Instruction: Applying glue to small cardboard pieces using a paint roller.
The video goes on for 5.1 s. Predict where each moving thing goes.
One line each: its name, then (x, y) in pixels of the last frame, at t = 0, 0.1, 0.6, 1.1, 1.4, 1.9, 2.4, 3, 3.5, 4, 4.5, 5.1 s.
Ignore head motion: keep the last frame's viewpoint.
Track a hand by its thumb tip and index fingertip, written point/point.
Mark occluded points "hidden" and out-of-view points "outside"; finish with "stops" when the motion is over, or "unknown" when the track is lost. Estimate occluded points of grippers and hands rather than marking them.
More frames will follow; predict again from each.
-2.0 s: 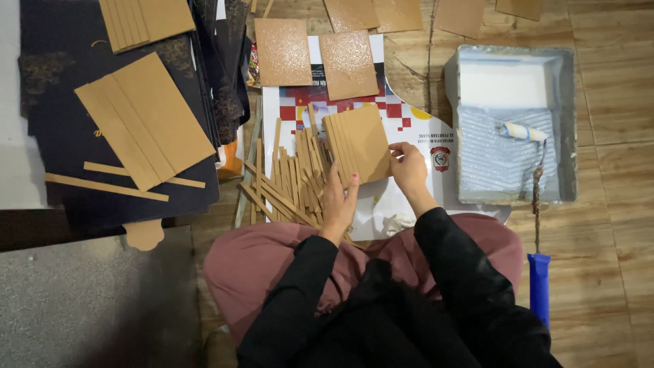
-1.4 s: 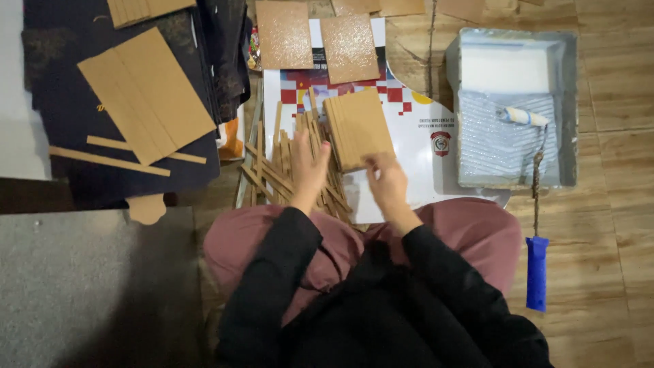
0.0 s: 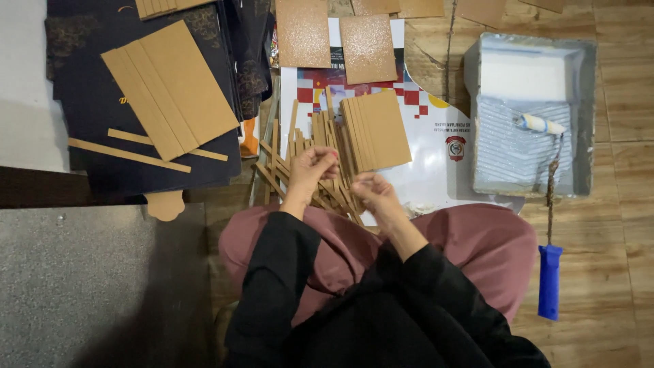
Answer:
thin cardboard strip: (342, 169) (361, 152) (382, 132) (375, 132) (372, 132) (371, 132) (374, 130) (374, 130) (374, 130) (374, 130) hidden hidden
thin cardboard strip: hidden hidden hidden hidden hidden hidden hidden (307, 153) (331, 174) (326, 176) (339, 164) (388, 127)
left hand: (335, 155)/(334, 153) (318, 147)/(318, 145) (355, 153)/(342, 122) (364, 180)/(347, 124) (361, 179)/(346, 124) (361, 178)/(345, 123) (319, 136)/(304, 126) (304, 139)/(300, 136) (326, 158)/(322, 154) (305, 153)/(298, 146) (333, 147)/(326, 143) (349, 151)/(342, 120)
right hand: (351, 187)/(356, 180) (364, 168)/(374, 163) (391, 139)/(393, 132) (382, 141)/(384, 134) (382, 142)/(384, 135) (383, 138)/(381, 134) (400, 147)/(397, 145) (390, 198)/(386, 194) (342, 196)/(343, 190) (353, 196)/(352, 193) (346, 178)/(348, 175) (391, 136)/(396, 134)

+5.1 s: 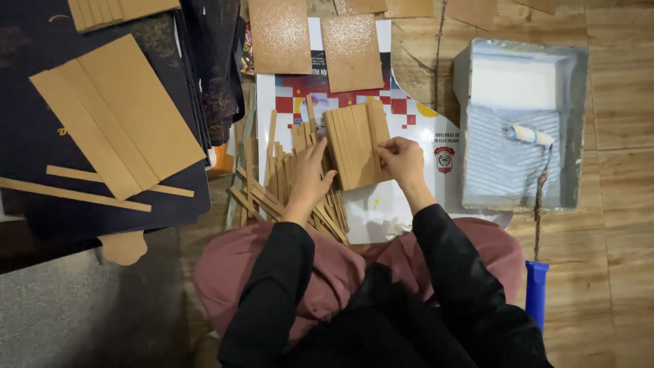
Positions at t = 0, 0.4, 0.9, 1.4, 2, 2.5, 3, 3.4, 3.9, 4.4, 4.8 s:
thin cardboard strip: hidden hidden hidden hidden hidden hidden (290, 163) (335, 193) (341, 206) (344, 203) (333, 210)
left hand: (333, 170)/(325, 137) (335, 173)/(328, 139) (335, 174)/(329, 139) (334, 177)/(326, 139) (301, 161)/(289, 153) (303, 154)/(292, 149) (279, 152)/(270, 146) (325, 192)/(317, 185) (339, 207)/(330, 198) (327, 190)/(328, 190) (315, 177)/(313, 168)
right hand: (378, 151)/(382, 148) (375, 151)/(378, 147) (373, 152)/(377, 147) (380, 149)/(378, 148) (393, 215)/(389, 204) (373, 226)/(366, 221) (374, 224)/(368, 219) (368, 227)/(363, 226) (361, 244)/(360, 239) (360, 236)/(361, 230) (363, 230)/(360, 227)

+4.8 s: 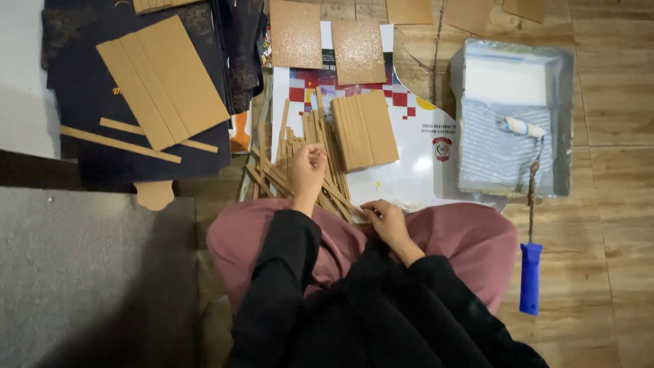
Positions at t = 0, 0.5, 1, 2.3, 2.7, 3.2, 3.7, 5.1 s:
glossy glue-coated cardboard piece: (359, 51) (359, 51) (359, 51) (359, 56) (408, 2) stops
glossy glue-coated cardboard piece: (296, 35) (296, 35) (296, 35) (296, 35) (296, 35) (296, 35) (299, 28) outside
left hand: (323, 155)/(321, 148) (338, 153)/(327, 137) (345, 154)/(333, 140) (319, 51)/(328, 65) (292, 58)/(293, 55) (268, 53)/(265, 56) (273, 47)/(268, 54) (325, 154)/(322, 149)
right hand: (366, 211)/(363, 207) (375, 130)/(376, 120) (397, 133)/(396, 128) (391, 62)/(391, 63) (462, 18)/(462, 8) (339, 64)/(335, 59) (328, 63)/(328, 58) (406, 147)/(403, 140)

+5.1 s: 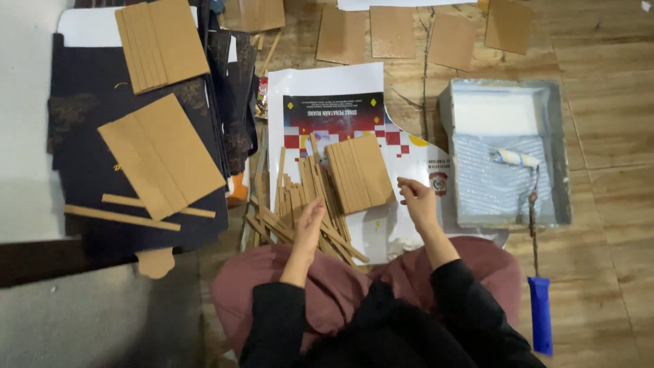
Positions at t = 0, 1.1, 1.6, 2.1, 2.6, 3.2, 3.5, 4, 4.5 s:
thin cardboard strip: (362, 174) (362, 174) (364, 173) (362, 173) (362, 172) (361, 172) (361, 172) (366, 173) (383, 193)
right hand: (404, 188)/(400, 180) (378, 183)/(378, 175) (357, 154)/(350, 134) (357, 155)/(349, 138) (358, 154)/(349, 138) (357, 154)/(350, 137) (357, 153)/(351, 138) (360, 155)/(356, 138) (376, 171)/(370, 155)

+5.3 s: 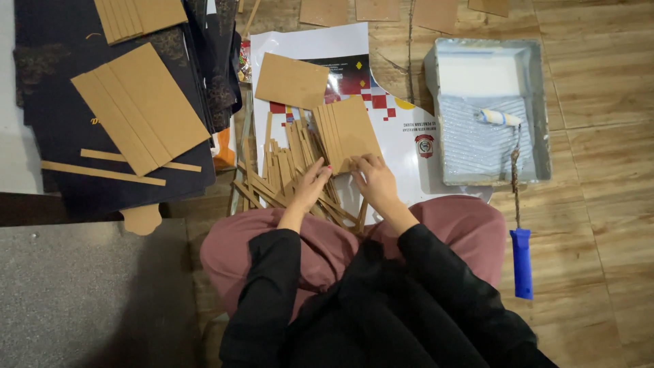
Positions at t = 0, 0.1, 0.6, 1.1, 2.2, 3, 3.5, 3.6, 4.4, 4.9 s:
left hand: (330, 167)/(321, 159) (331, 166)/(323, 159) (320, 157)/(320, 157) (324, 161)/(321, 158) (324, 160)/(323, 141) (328, 164)/(324, 143) (331, 165)/(325, 146) (331, 165)/(324, 145) (324, 162)/(316, 147) (328, 170)/(323, 153)
right hand: (354, 174)/(353, 161) (350, 175)/(352, 161) (352, 179)/(354, 170) (374, 191)/(369, 183) (359, 159)/(361, 158) (354, 154)/(354, 149) (352, 151)/(349, 141) (351, 151)/(348, 141) (373, 136)/(372, 132) (374, 149)/(372, 142)

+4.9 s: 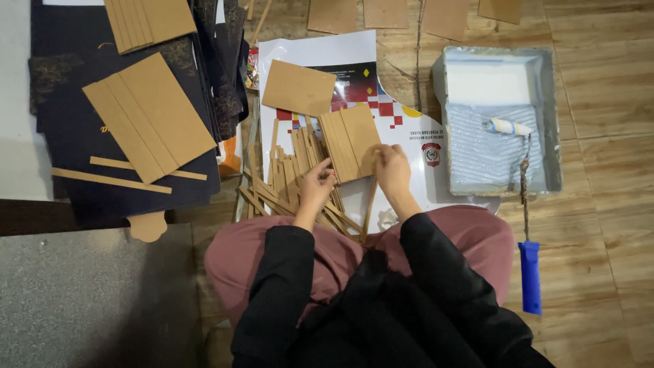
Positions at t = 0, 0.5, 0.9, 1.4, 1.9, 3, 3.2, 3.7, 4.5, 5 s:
cardboard piece with strips on it: (352, 142) (352, 142) (352, 142) (352, 144) (344, 145) (283, 170) stops
plain matte cardboard piece: (298, 89) (298, 89) (298, 89) (298, 89) (298, 89) (298, 89) (298, 89) (292, 84) (343, 90) (354, 150)
left hand: (333, 177)/(328, 160) (332, 177)/(329, 159) (332, 177)/(327, 159) (333, 175)/(328, 160) (317, 176)/(312, 163) (294, 177)/(254, 180) (309, 159)/(273, 146) (307, 151)/(276, 132) (317, 159)/(289, 140) (341, 200)/(333, 171)
right hand: (379, 157)/(378, 150) (366, 162)/(360, 159) (379, 156)/(378, 148) (382, 157)/(383, 149) (371, 163)/(371, 155) (317, 172)/(316, 167) (318, 127)/(316, 122) (309, 110)/(317, 59) (373, 96)/(373, 91) (377, 164)/(387, 157)

